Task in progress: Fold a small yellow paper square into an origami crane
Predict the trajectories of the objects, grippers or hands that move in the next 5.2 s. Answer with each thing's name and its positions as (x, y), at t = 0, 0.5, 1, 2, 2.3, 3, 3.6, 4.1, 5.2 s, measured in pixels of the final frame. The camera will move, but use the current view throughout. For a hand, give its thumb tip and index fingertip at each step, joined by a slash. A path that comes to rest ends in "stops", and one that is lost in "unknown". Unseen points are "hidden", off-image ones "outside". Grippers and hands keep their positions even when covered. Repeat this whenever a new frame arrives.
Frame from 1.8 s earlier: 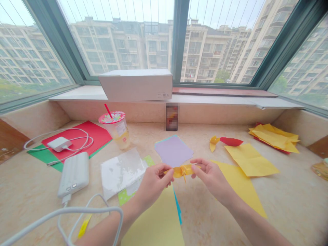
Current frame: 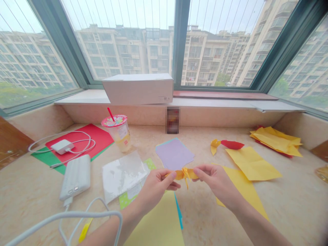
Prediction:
yellow origami crane: (186, 175) (186, 175) (185, 173) (184, 171) (196, 176) (199, 173) (196, 165) (196, 136) (199, 135)
left hand: (180, 173)/(183, 178) (177, 172)/(179, 180) (175, 169)/(177, 175) (187, 171)/(183, 171) (199, 180)/(193, 173) (200, 181)/(194, 178) (194, 171)/(192, 169) (171, 168)/(172, 175) (174, 184)/(176, 190)
right hand: (193, 169)/(190, 174) (194, 168)/(192, 172) (195, 168)/(191, 169) (195, 172)/(192, 165) (202, 173)/(197, 175) (204, 176)/(197, 179) (200, 166)/(197, 169) (196, 137)/(196, 134) (177, 140)/(176, 142)

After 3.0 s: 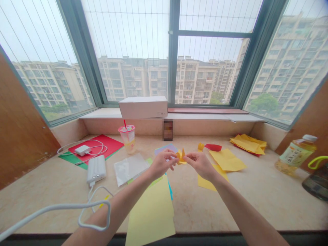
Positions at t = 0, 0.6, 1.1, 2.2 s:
yellow origami crane: (181, 157) (181, 155) (187, 142) (189, 141)
left hand: (181, 160)/(179, 161) (179, 157)/(179, 158) (166, 161)/(167, 167) (168, 172)/(169, 177)
right hand: (184, 158)/(181, 162) (183, 154)/(183, 158) (187, 142)/(187, 141) (172, 145)/(171, 147)

